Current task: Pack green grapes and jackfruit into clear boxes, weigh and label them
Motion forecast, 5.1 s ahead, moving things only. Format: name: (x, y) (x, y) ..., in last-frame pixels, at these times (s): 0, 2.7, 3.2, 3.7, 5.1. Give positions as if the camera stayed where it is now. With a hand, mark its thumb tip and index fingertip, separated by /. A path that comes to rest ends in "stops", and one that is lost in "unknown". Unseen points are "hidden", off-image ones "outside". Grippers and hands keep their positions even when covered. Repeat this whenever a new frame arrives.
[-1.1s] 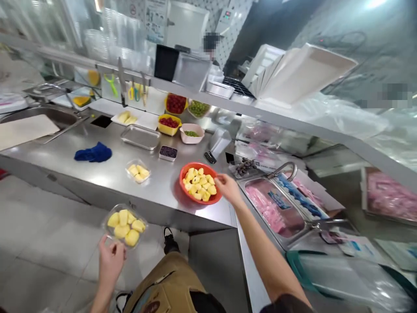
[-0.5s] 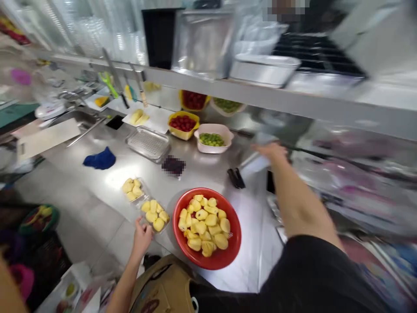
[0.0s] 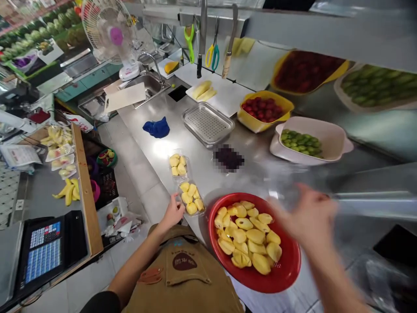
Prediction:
larger clear box of jackfruit: (191, 197) (192, 201) (192, 201) (192, 201) (172, 207)
smaller clear box of jackfruit: (178, 165) (178, 165) (181, 164) (183, 170) (175, 202)
clear plastic lid: (287, 187) hidden (175, 158) (177, 160) (171, 203)
left hand: (186, 206)/(181, 197) (158, 179)/(160, 185) (175, 145)/(177, 149) (187, 150)/(185, 154) (158, 192)/(161, 189)

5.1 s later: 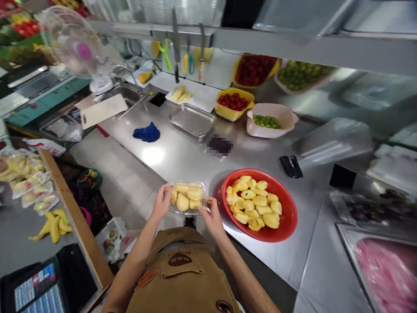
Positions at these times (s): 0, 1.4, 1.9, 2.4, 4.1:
larger clear box of jackfruit: (187, 200) outside outside outside outside
smaller clear box of jackfruit: (188, 195) hidden outside outside outside
clear plastic lid: (188, 194) hidden outside outside outside

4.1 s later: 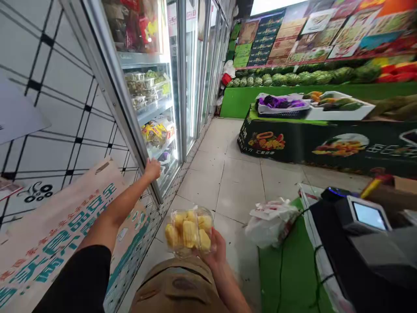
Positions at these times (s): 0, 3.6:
left hand: (162, 176)/(160, 170) (166, 109)/(151, 98)

